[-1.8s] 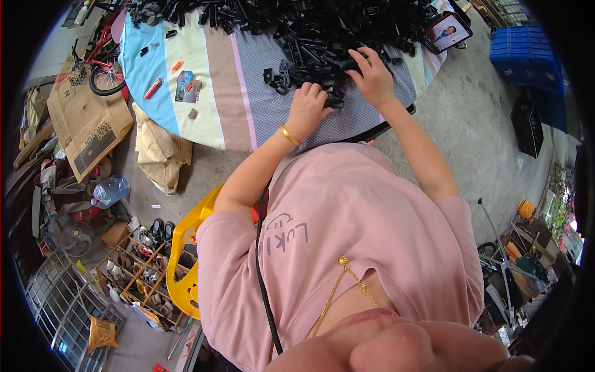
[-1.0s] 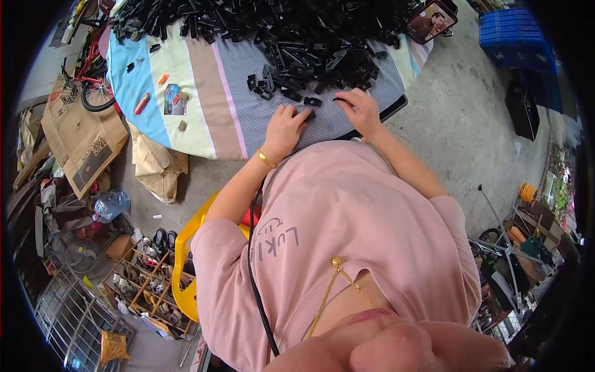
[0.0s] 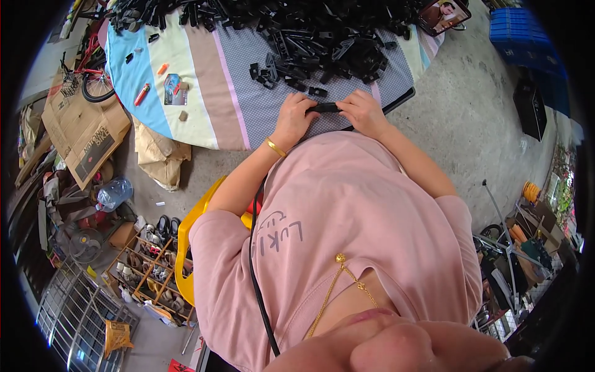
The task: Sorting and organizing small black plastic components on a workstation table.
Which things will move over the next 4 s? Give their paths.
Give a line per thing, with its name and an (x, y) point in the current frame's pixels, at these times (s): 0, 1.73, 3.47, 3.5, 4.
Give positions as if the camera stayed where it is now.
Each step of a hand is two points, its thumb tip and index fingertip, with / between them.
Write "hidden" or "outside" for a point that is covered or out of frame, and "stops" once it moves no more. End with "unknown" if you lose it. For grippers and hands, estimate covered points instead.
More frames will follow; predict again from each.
small black plastic clip: (318, 92) (350, 102) (331, 106) (336, 107) hidden
left hand: (316, 114)/(315, 105) (310, 110)/(309, 101) (316, 112)/(315, 103) (314, 107)/(313, 97) (291, 80)/(287, 72)
right hand: (342, 114)/(338, 104) (347, 96)/(351, 92) (332, 112)/(329, 102) (338, 114)/(335, 105) (349, 102)/(351, 90)

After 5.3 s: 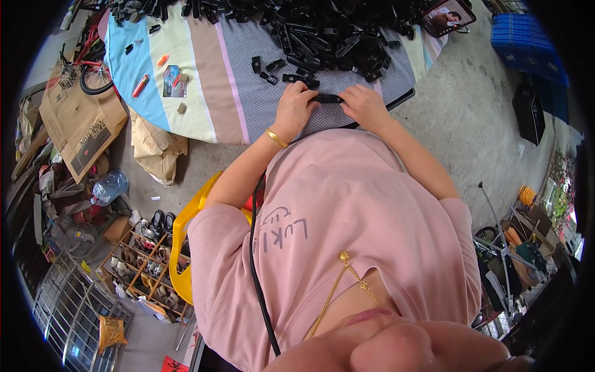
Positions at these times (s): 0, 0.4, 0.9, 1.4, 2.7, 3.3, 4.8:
long black plastic shell: (321, 98) (320, 98) (320, 98) (374, 122) hidden hidden hidden
small black plastic clip: (337, 100) (332, 99) (327, 99) (384, 120) hidden hidden hidden
left hand: (317, 104)/(315, 93) (317, 104)/(316, 93) (319, 105)/(318, 94) (295, 47)/(296, 31) (318, 110)/(325, 101) (327, 107)/(327, 97) (326, 93)/(319, 64)
right hand: (341, 106)/(340, 97) (335, 107)/(336, 99) (330, 106)/(328, 95) (380, 127)/(379, 117) (351, 102)/(351, 92) (350, 111)/(349, 99) (369, 87)/(370, 75)

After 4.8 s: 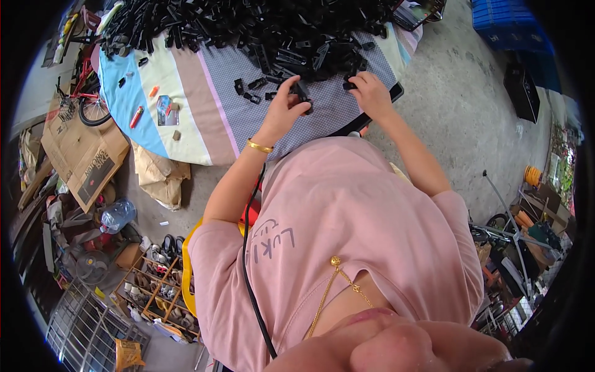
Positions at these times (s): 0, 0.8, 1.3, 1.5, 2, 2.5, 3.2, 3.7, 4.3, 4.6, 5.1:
long black plastic shell: (301, 96) (318, 110) (312, 110) (316, 112) hidden hidden hidden hidden hidden hidden hidden
small black plastic clip: (350, 86) (333, 112) (319, 110) (331, 113) hidden hidden hidden hidden hidden hidden hidden
long black plastic shell: hidden hidden hidden hidden (289, 80) (317, 105) (314, 114) (312, 115) (338, 127) hidden hidden
small black plastic clip: hidden hidden hidden hidden hidden (338, 86) (328, 111) (326, 114) (350, 124) hidden hidden
long black plastic shell: hidden hidden hidden hidden hidden hidden hidden (263, 60) (263, 60) (262, 59) (310, 107)
left hand: (308, 105)/(298, 78) (313, 115)/(312, 105) (310, 116)/(309, 107) (310, 113)/(310, 102) (289, 86)/(288, 76) (320, 107)/(316, 91) (307, 121)/(309, 112) (306, 120)/(305, 112) (281, 74)/(266, 65) (270, 66)/(256, 55) (302, 110)/(305, 98)
right hand: (350, 93)/(350, 80) (337, 119)/(334, 108) (324, 118)/(321, 108) (331, 120)/(329, 110) (358, 98)/(360, 86) (344, 92)/(341, 80) (327, 115)/(323, 107) (329, 121)/(328, 111) (348, 132)/(343, 121) (344, 111)/(338, 101) (332, 103)/(329, 98)

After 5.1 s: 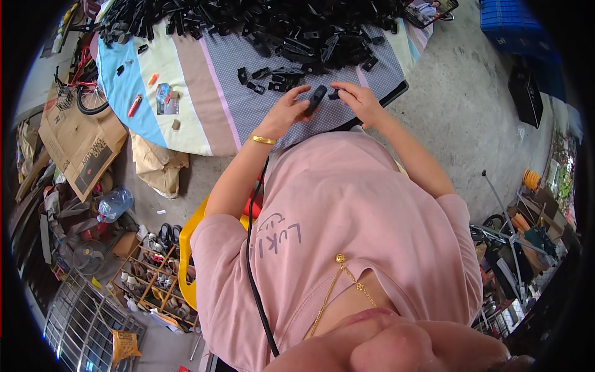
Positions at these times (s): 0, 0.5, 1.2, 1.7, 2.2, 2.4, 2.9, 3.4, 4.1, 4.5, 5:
long black plastic shell: (315, 100) (319, 103) (312, 106) (356, 119) hidden hidden hidden hidden hidden hidden hidden
small black plastic clip: (335, 95) (343, 92) (319, 105) (367, 115) hidden hidden hidden hidden hidden hidden hidden
long black plastic shell: hidden hidden hidden hidden (304, 79) (322, 95) (328, 101) (327, 100) hidden hidden hidden
small black plastic clip: (369, 64) (369, 64) (369, 64) (369, 64) (372, 60) (349, 83) (341, 105) (335, 103) hidden hidden hidden
long black plastic shell: hidden hidden hidden hidden hidden hidden hidden hidden (257, 46) (309, 88) (329, 102)
small black plastic clip: hidden hidden hidden hidden hidden (371, 54) (371, 54) (371, 54) (371, 54) (374, 58) (349, 102)
left hand: (307, 102)/(311, 90) (322, 111)/(323, 97) (311, 111)/(310, 102) (283, 71)/(276, 66) (297, 86)/(295, 76) (322, 104)/(320, 91) (320, 104)/(320, 97) (320, 105)/(319, 103) (263, 49)/(250, 52) (297, 93)/(295, 86) (320, 109)/(320, 100)
right hand: (338, 97)/(335, 90) (344, 100)/(344, 89) (325, 112)/(322, 104) (368, 121)/(367, 112) (374, 67)/(371, 57) (352, 85)/(353, 75) (342, 112)/(341, 101) (337, 110)/(335, 101) (373, 76)/(372, 65) (371, 63)/(369, 49) (347, 108)/(346, 97)

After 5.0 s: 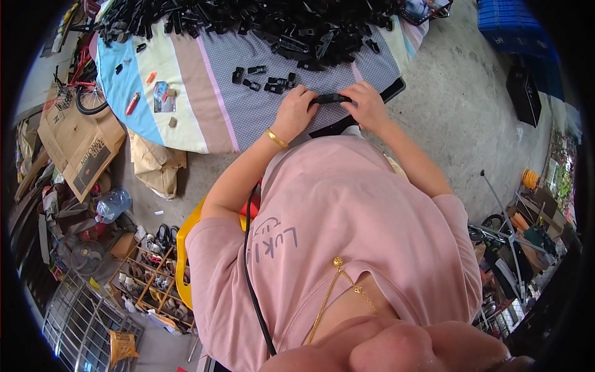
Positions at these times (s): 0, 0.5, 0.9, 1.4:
small black plastic clip: (344, 99) (336, 98) (327, 99) (336, 102)
left hand: (316, 106)/(315, 97) (314, 106)/(314, 98) (315, 106)/(315, 99) (293, 52)/(296, 35)
right hand: (343, 105)/(341, 94) (340, 105)/(335, 95) (329, 105)/(326, 95) (370, 49)/(375, 41)

